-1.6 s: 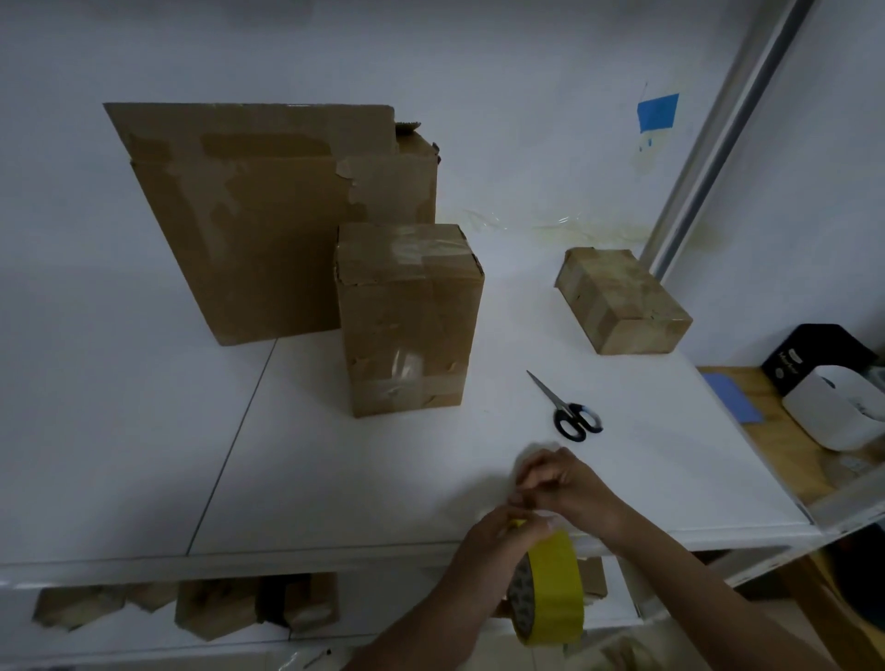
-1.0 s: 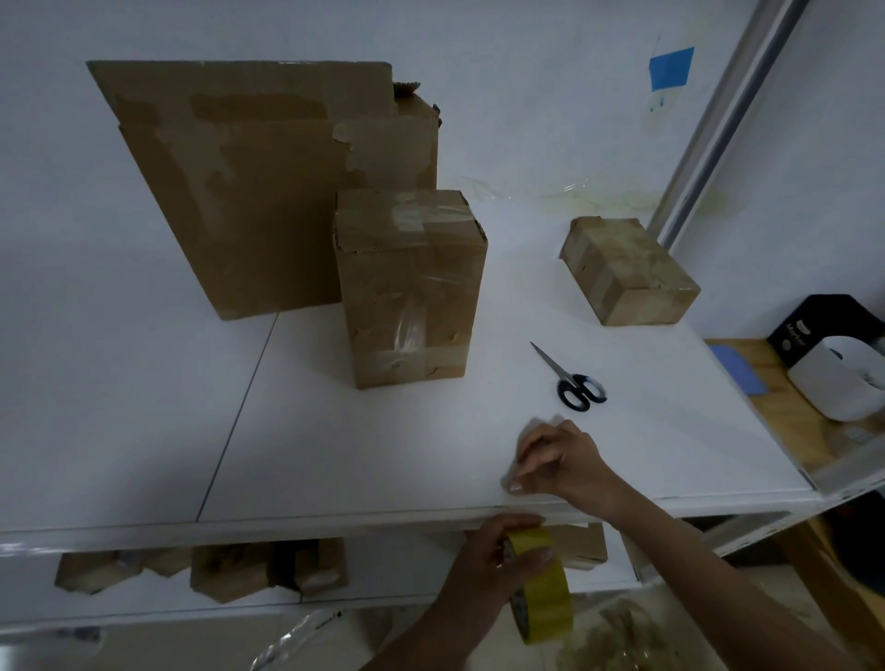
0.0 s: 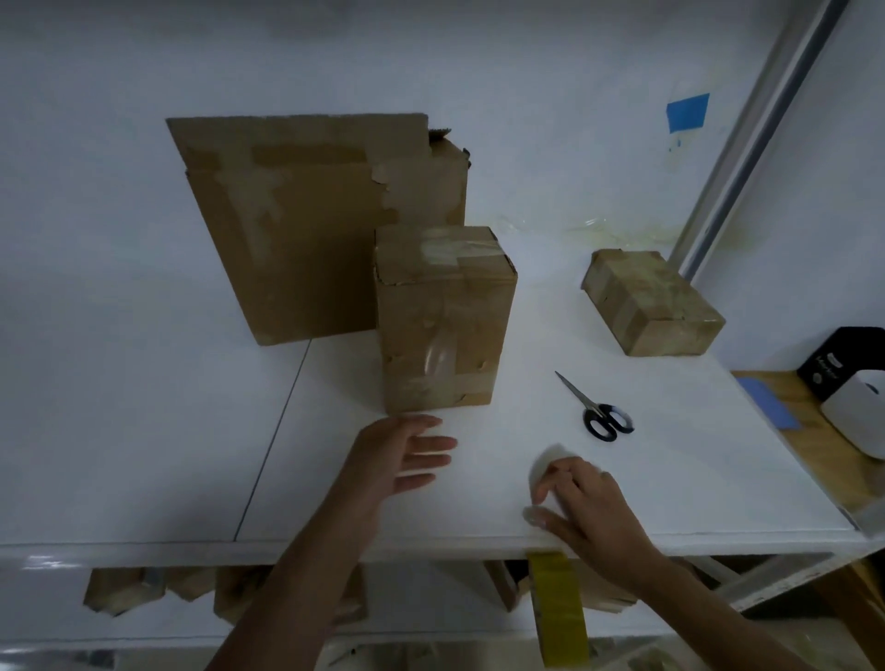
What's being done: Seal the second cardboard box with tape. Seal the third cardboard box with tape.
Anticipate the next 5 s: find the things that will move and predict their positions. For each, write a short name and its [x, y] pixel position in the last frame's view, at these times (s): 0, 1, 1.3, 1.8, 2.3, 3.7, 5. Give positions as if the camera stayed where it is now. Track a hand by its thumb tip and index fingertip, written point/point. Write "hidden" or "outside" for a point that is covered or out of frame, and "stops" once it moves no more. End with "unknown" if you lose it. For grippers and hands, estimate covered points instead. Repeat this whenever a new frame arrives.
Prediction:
medium taped cardboard box: [442, 318] [429, 302] [457, 289] [519, 328] [530, 329] [604, 277] [585, 245]
large cardboard box with flaps: [324, 226] [324, 226] [324, 226] [324, 226] [324, 226] [324, 226] [351, 234]
left hand: [424, 419]/[442, 428] [413, 263]/[394, 253] [432, 331]/[409, 273] [502, 349]/[453, 320] [484, 352]/[465, 328] [569, 284]/[537, 265] [361, 157]/[310, 156]
right hand: [534, 505]/[538, 495] [445, 261]/[454, 248] [475, 310]/[507, 251] [534, 399]/[558, 330] [584, 350]/[570, 337] [622, 326]/[628, 276] [604, 362]/[613, 336]

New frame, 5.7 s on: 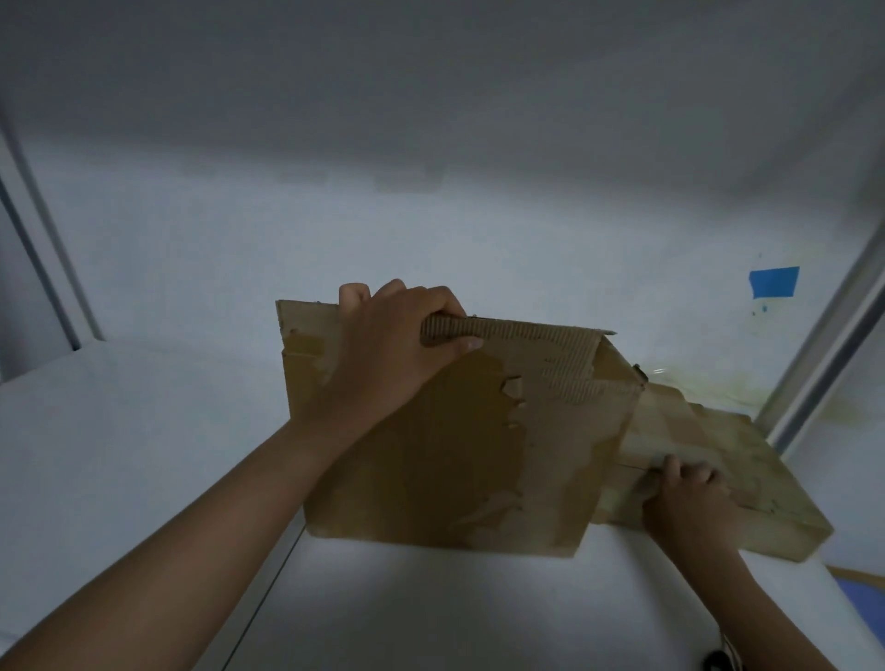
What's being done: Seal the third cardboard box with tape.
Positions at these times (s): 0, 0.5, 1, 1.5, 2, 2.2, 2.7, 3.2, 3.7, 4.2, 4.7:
left hand: [485, 331]/[461, 321] [468, 368]/[440, 364] [450, 403]/[429, 370] [446, 392]/[419, 382] [430, 376]/[419, 383] [430, 370]/[420, 383] [439, 381]/[430, 380] [450, 424]/[436, 397] [557, 666]/[586, 652] outside outside
right hand: [670, 548]/[680, 516] [668, 523]/[685, 494] [664, 535]/[683, 489] [584, 415]/[614, 342] [473, 381]/[462, 373] [470, 369]/[461, 370] [472, 383]/[465, 369] [519, 426]/[551, 356] [588, 633]/[595, 648] outside outside

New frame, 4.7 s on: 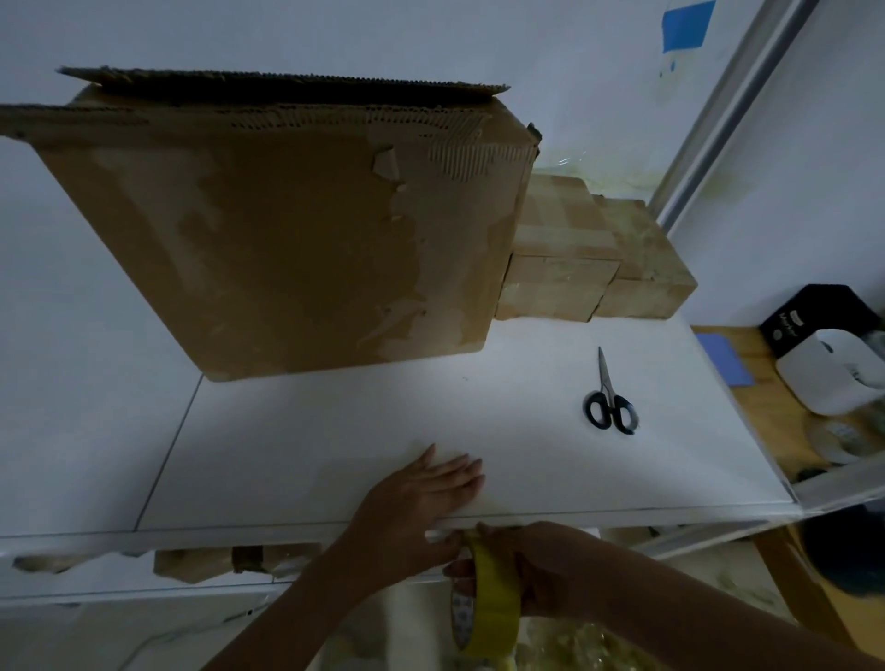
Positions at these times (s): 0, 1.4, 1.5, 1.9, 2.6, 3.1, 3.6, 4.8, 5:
yellow tape roll: [485, 595] [524, 469] [501, 431] [399, 304] [324, 296] [298, 261] [305, 259] [272, 270] [267, 284]
left hand: [463, 531]/[480, 474] [463, 385]/[412, 381] [437, 351]/[391, 349] [295, 211]/[284, 239] [295, 186]/[321, 197] [277, 180]/[311, 194] [235, 144]/[302, 184] [314, 165]/[312, 189] [302, 138]/[302, 167]
right hand: [476, 531]/[457, 552] [478, 394]/[470, 411] [470, 368]/[452, 382] [385, 202]/[376, 220] [328, 202]/[320, 235] [296, 176]/[289, 190] [278, 161]/[303, 194] [253, 192]/[285, 195] [264, 215]/[269, 224]

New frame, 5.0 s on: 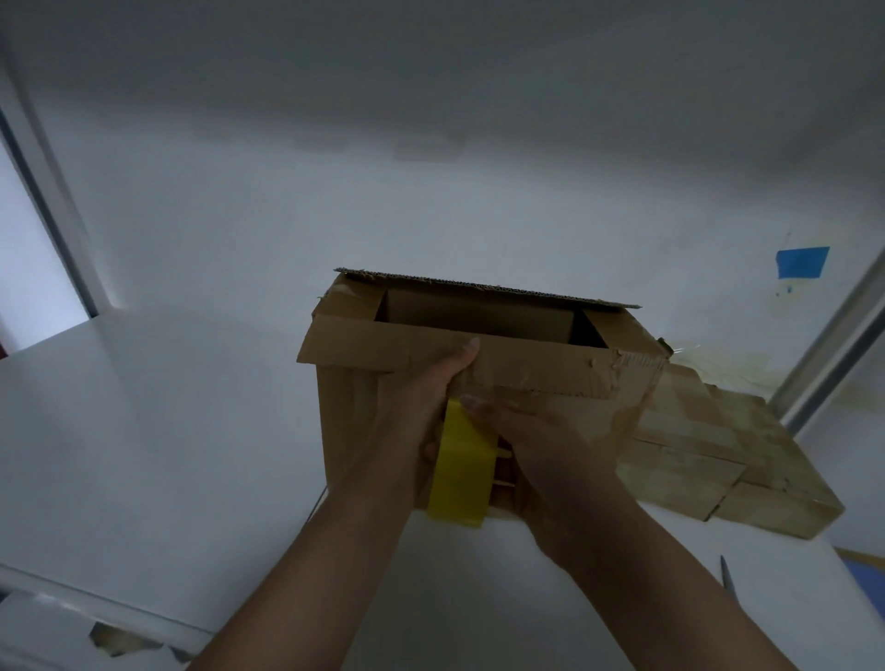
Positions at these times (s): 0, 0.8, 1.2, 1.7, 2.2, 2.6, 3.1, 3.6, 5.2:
yellow tape roll: [463, 462] [470, 468] [480, 456] [483, 419] [483, 409] [489, 435] [480, 423] [486, 432] [483, 448]
black-handled scissors: [730, 584] [730, 584] [730, 584] [730, 584] [730, 584] [730, 584] [730, 584] [730, 584] [739, 629]
left hand: [486, 340]/[476, 355] [495, 352]/[485, 352] [486, 322]/[467, 326] [508, 333]/[506, 327] [506, 305]/[489, 312] [509, 299]/[445, 304] [499, 331]/[449, 288] [449, 335]/[442, 330] [458, 341]/[458, 334]
right hand: [459, 401]/[453, 401] [472, 393]/[479, 373] [476, 388]/[481, 365] [474, 378]/[500, 335] [466, 362]/[478, 351] [478, 368]/[463, 384] [471, 360]/[448, 368] [470, 366]/[472, 353] [724, 633]/[776, 651]

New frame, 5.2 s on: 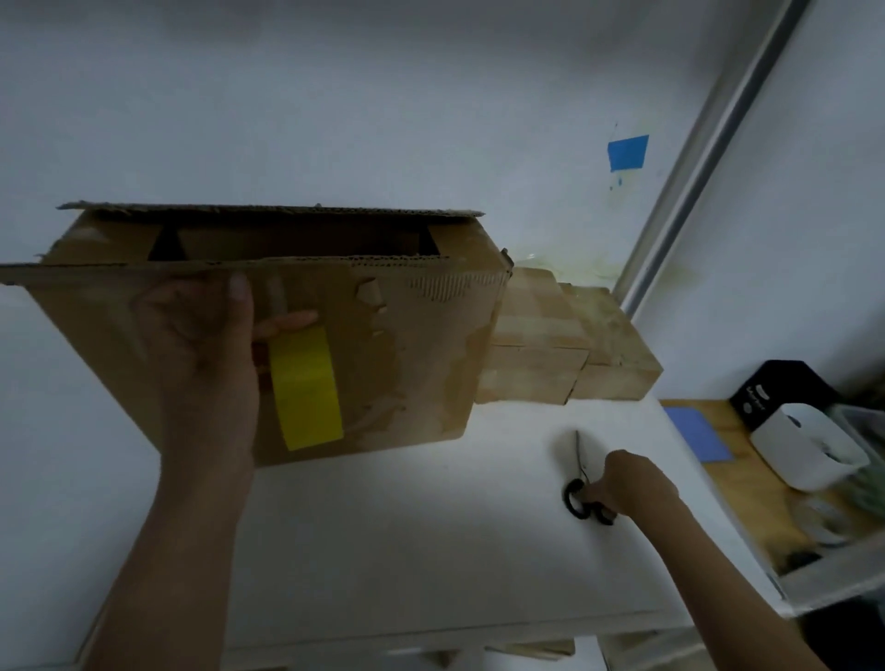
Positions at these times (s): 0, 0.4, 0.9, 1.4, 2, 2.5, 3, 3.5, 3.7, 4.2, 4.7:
yellow tape roll: [306, 387] [308, 362] [298, 364] [299, 374] [297, 383] [282, 395] [268, 406] [310, 400] [304, 407] [300, 418] [296, 434]
large cardboard box with flaps: [283, 332] [293, 328] [291, 333] [287, 333] [285, 336] [294, 333] [298, 325] [301, 326] [299, 329] [301, 335] [297, 336]
black-handled scissors: [586, 486] [565, 376] [423, 246] [326, 248] [208, 253] [199, 249] [339, 225] [465, 388] [512, 450] [491, 470] [491, 470]
left hand: [237, 266]/[255, 260] [309, 291]/[221, 244] [306, 283]/[229, 221] [289, 294]/[224, 232] [287, 300]/[219, 241] [296, 308]/[228, 238] [304, 337]/[281, 225] [343, 335]/[318, 226] [340, 341]/[323, 235] [339, 352]/[320, 248] [332, 362]/[314, 255]
right hand: [576, 492]/[612, 495] [572, 372]/[582, 405] [468, 318]/[496, 292] [444, 300]/[467, 249] [403, 306]/[410, 265] [419, 301]/[414, 277] [463, 308]/[479, 259] [501, 409]/[499, 386] [532, 461]/[535, 450] [531, 395]/[538, 390] [387, 220]/[384, 169]

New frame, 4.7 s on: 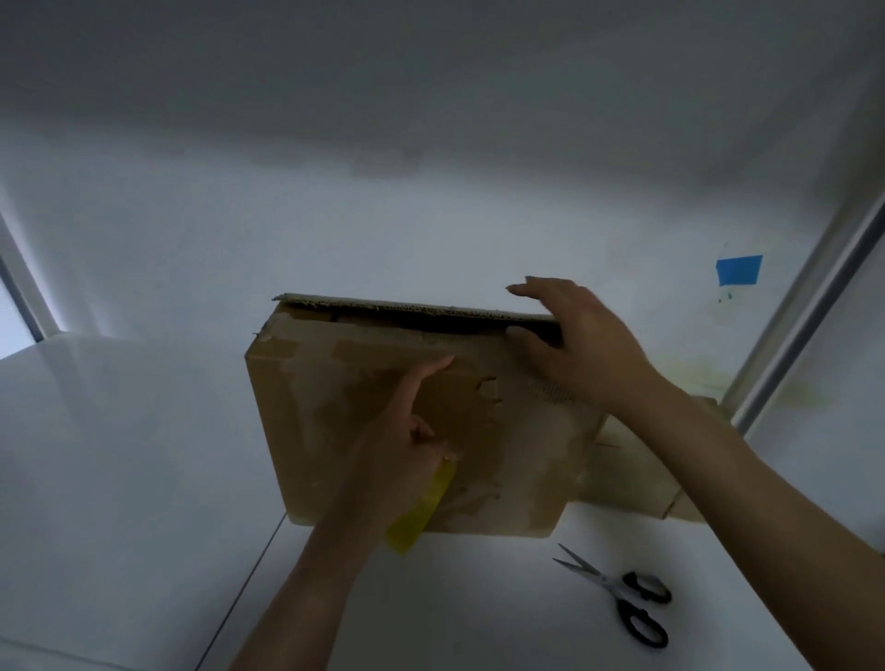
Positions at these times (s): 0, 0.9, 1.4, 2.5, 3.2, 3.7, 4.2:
yellow tape roll: [418, 504] [401, 475] [421, 314] [440, 259] [473, 267] [501, 256] [530, 275]
left hand: [451, 442]/[455, 351] [420, 392]/[413, 340] [415, 231]/[403, 177] [396, 253]/[347, 243] [382, 260]/[342, 257] [391, 273]/[369, 266] [384, 270]/[358, 264]
right hand: [514, 325]/[514, 283] [472, 328]/[462, 304] [463, 318]/[470, 327] [444, 279]/[461, 283] [506, 268]/[510, 258] [516, 264]/[502, 269] [538, 292]/[535, 284]

